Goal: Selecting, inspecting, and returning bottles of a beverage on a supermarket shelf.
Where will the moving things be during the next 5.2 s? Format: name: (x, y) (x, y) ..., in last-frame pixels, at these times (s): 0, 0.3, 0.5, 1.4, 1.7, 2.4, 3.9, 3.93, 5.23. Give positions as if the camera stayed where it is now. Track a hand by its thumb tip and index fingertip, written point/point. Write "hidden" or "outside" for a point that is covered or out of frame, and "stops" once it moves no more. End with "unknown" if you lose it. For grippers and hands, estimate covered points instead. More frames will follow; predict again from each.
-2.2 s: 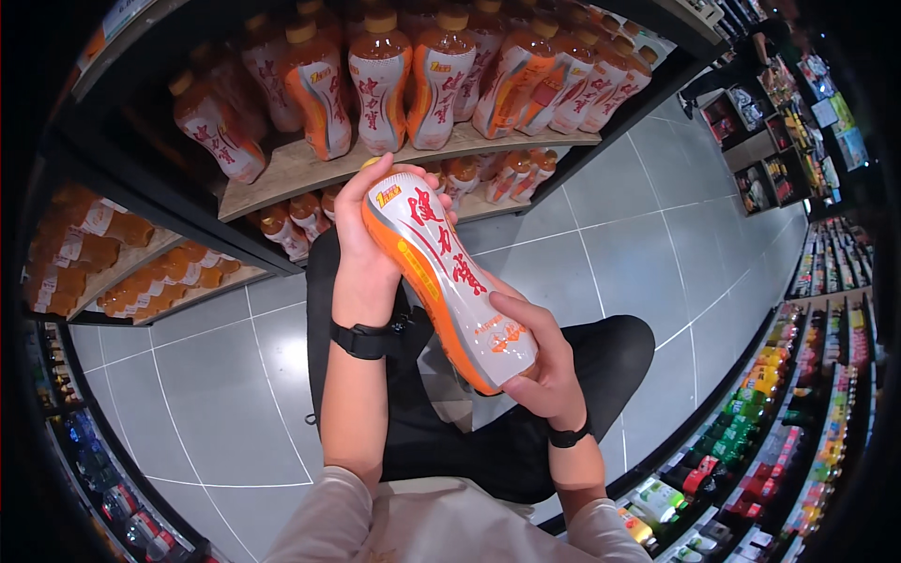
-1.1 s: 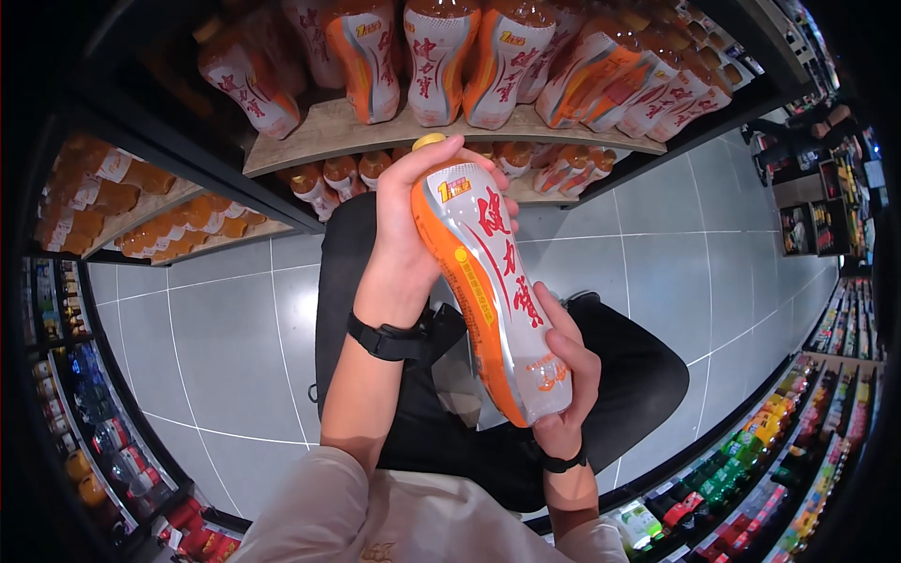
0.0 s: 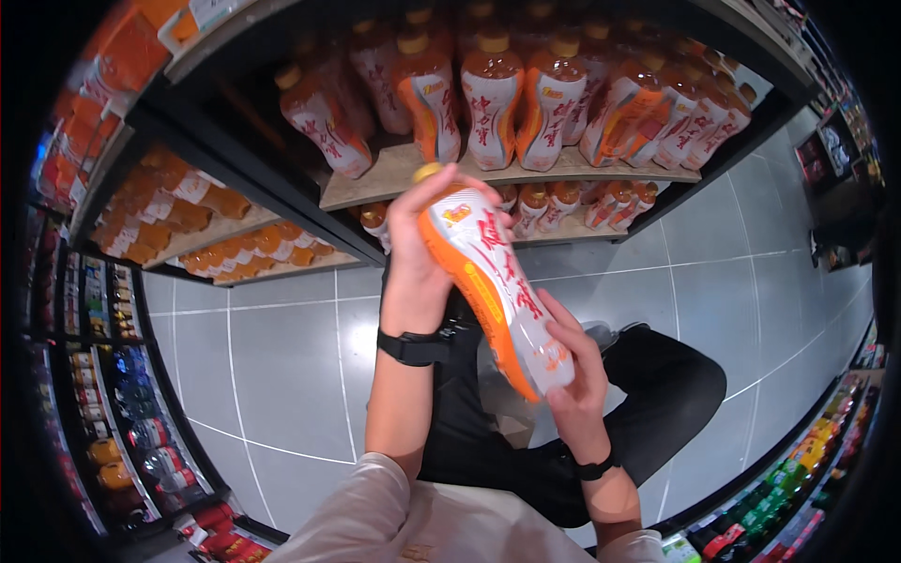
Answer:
orange drink bottle with white label: (490, 284) (379, 193) (351, 137) (364, 121) stops
orange drink bottle with white label: (325, 125) (325, 125) (325, 125) (325, 125) (325, 125) (312, 150) (639, 282) (640, 278) (650, 262)
left hand: (437, 166)/(472, 183) (325, 120)/(342, 117) (323, 77)/(328, 80) (353, 88)/(333, 59) (322, 103)/(289, 75) (322, 139)/(301, 133) (582, 173)/(625, 199) (589, 177)/(635, 197) (550, 151)/(567, 171)
right hand: (542, 384)/(551, 312) (524, 327)/(539, 277) (517, 346)/(530, 297) (507, 373)/(521, 338) (509, 369)/(524, 336) (511, 367)/(524, 332) (684, 320)/(656, 310) (683, 318)/(653, 307) (734, 325)/(698, 272)

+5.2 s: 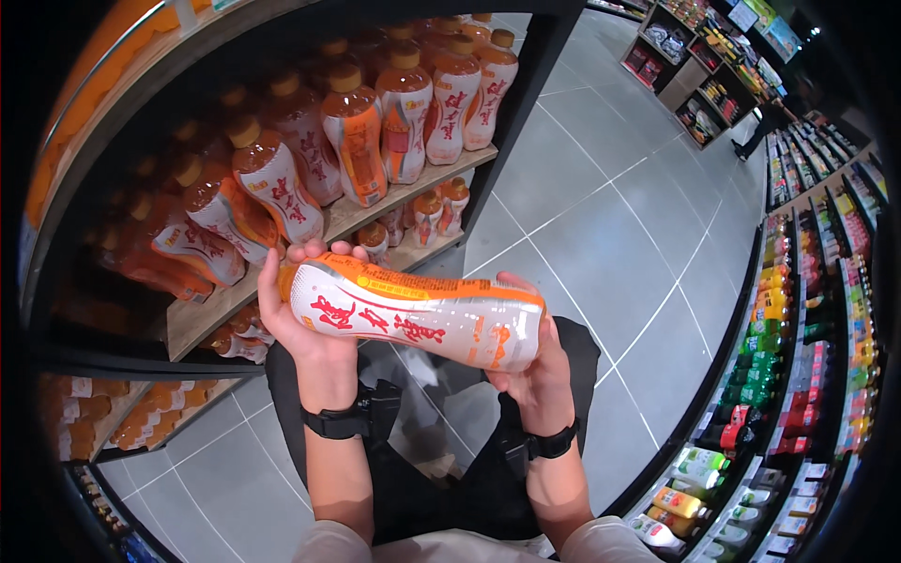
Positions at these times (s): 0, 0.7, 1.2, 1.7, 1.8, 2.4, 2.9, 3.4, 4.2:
orange drink bottle with white label: (412, 310) (404, 328) (380, 335) (370, 341) (369, 348) (382, 313) (371, 307) (370, 309) (362, 318)
left hand: (272, 251)/(297, 260) (270, 256)/(297, 270) (242, 263)/(273, 280) (227, 269)/(260, 283) (225, 271)/(259, 283) (297, 254)/(366, 245) (274, 266)/(368, 240) (268, 269)/(368, 231) (270, 264)/(343, 247)
right hand: (555, 320)/(496, 275) (541, 378)/(472, 299) (521, 366)/(459, 302) (506, 369)/(456, 308) (498, 386)/(450, 316) (413, 399)/(408, 357) (412, 397)/(430, 322) (422, 371)/(424, 311) (450, 329)/(428, 311)

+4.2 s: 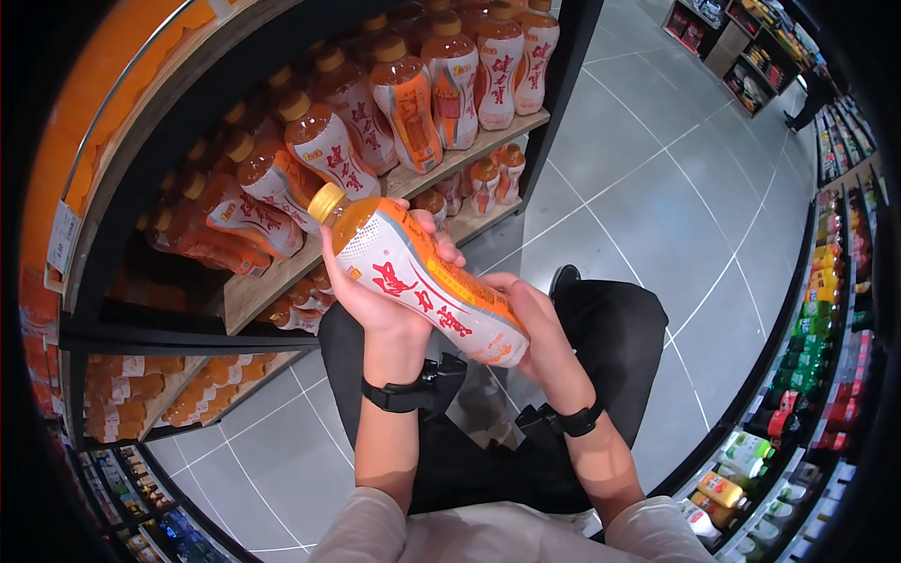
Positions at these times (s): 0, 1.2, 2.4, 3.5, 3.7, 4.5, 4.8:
orange drink bottle with white label: (421, 277) (431, 284) (419, 289) (437, 283) (437, 290) (452, 297) (457, 294)
left hand: (327, 227)/(401, 206) (345, 225)/(410, 205) (336, 237)/(402, 212) (353, 215)/(434, 210) (351, 215)/(444, 224) (382, 223)/(475, 239) (385, 221)/(483, 236)
right hand: (510, 286)/(488, 270) (507, 291)/(481, 298) (501, 305)/(485, 295) (463, 356)/(474, 295) (451, 365)/(467, 302) (445, 360)/(457, 315) (451, 358)/(461, 316)

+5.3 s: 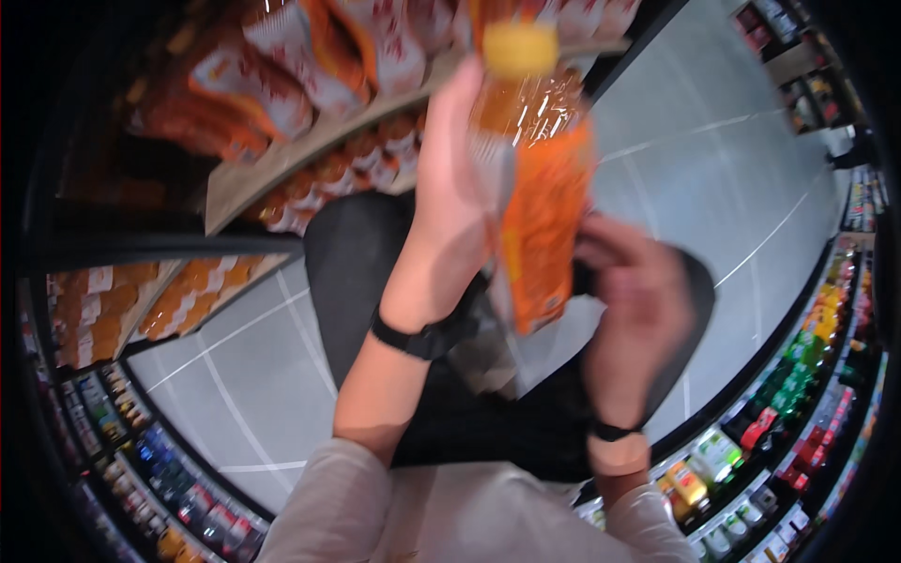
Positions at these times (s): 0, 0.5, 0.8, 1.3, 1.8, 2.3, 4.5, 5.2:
orange drink bottle with white label: (535, 190) (527, 295) (512, 300) (526, 282) (524, 276) (524, 272) hidden (468, 203)
left hand: (441, 72)/(567, 106) (423, 187)/(502, 183) (404, 214)/(482, 210) (411, 196)/(492, 191) (397, 175)/(486, 170) (400, 165)/(496, 163) unknown
right hand: (607, 265)/(604, 222) (555, 497)/(559, 445) (538, 472)/(536, 420) (544, 445)/(543, 395) (537, 439)/(535, 394) (537, 436)/(533, 396) outside (575, 306)/(524, 257)

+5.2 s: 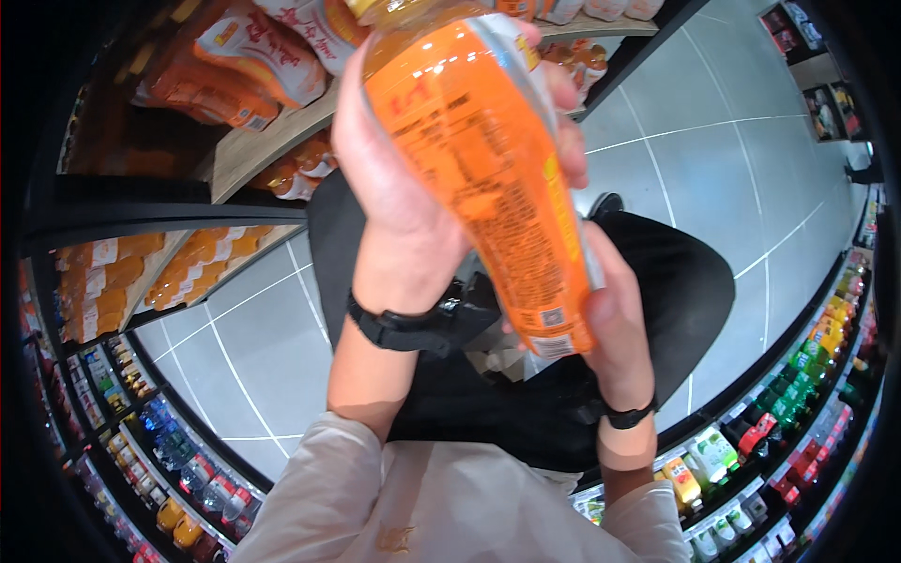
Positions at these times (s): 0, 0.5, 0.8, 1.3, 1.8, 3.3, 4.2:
orange drink bottle with white label: (486, 176) (515, 169) (515, 171) (519, 167) (544, 160) (529, 175) (538, 163)
left hand: (376, 58)/(523, 32) (424, 38)/(561, 37) (424, 42)/(556, 43) (415, 33)/(558, 42) (427, 53)/(558, 51) (417, 56)/(515, 38) (418, 64)/(536, 56)
right hand: (590, 290)/(538, 237) (590, 277)/(547, 235) (600, 267)/(544, 233) (600, 266)/(547, 227) (589, 270)/(607, 208) (629, 267)/(609, 204) (543, 277)/(632, 212)

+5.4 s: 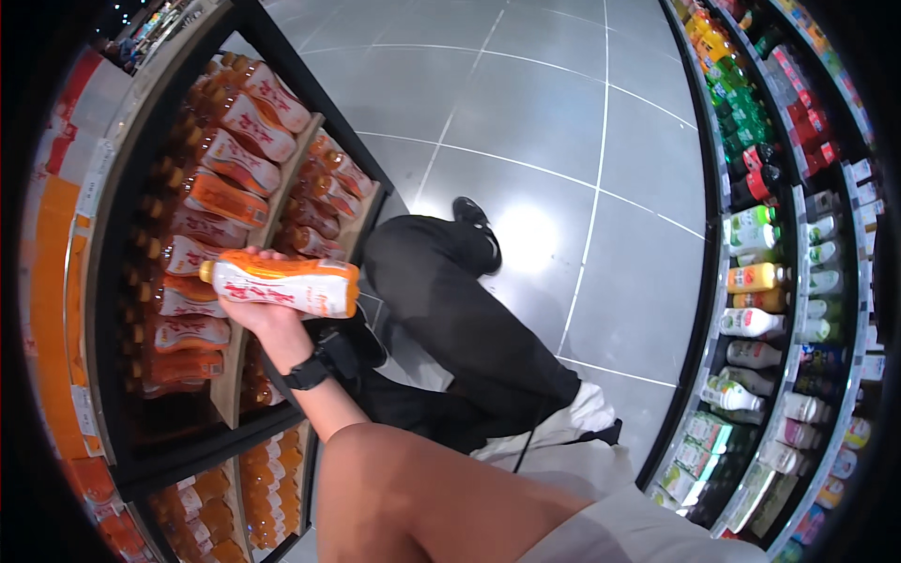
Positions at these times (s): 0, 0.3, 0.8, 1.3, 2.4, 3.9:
left hand: (225, 268)/(248, 248) (228, 268)/(247, 247) (230, 274)/(251, 248) (225, 283)/(244, 252) (230, 272)/(259, 236) (208, 286)/(230, 268)

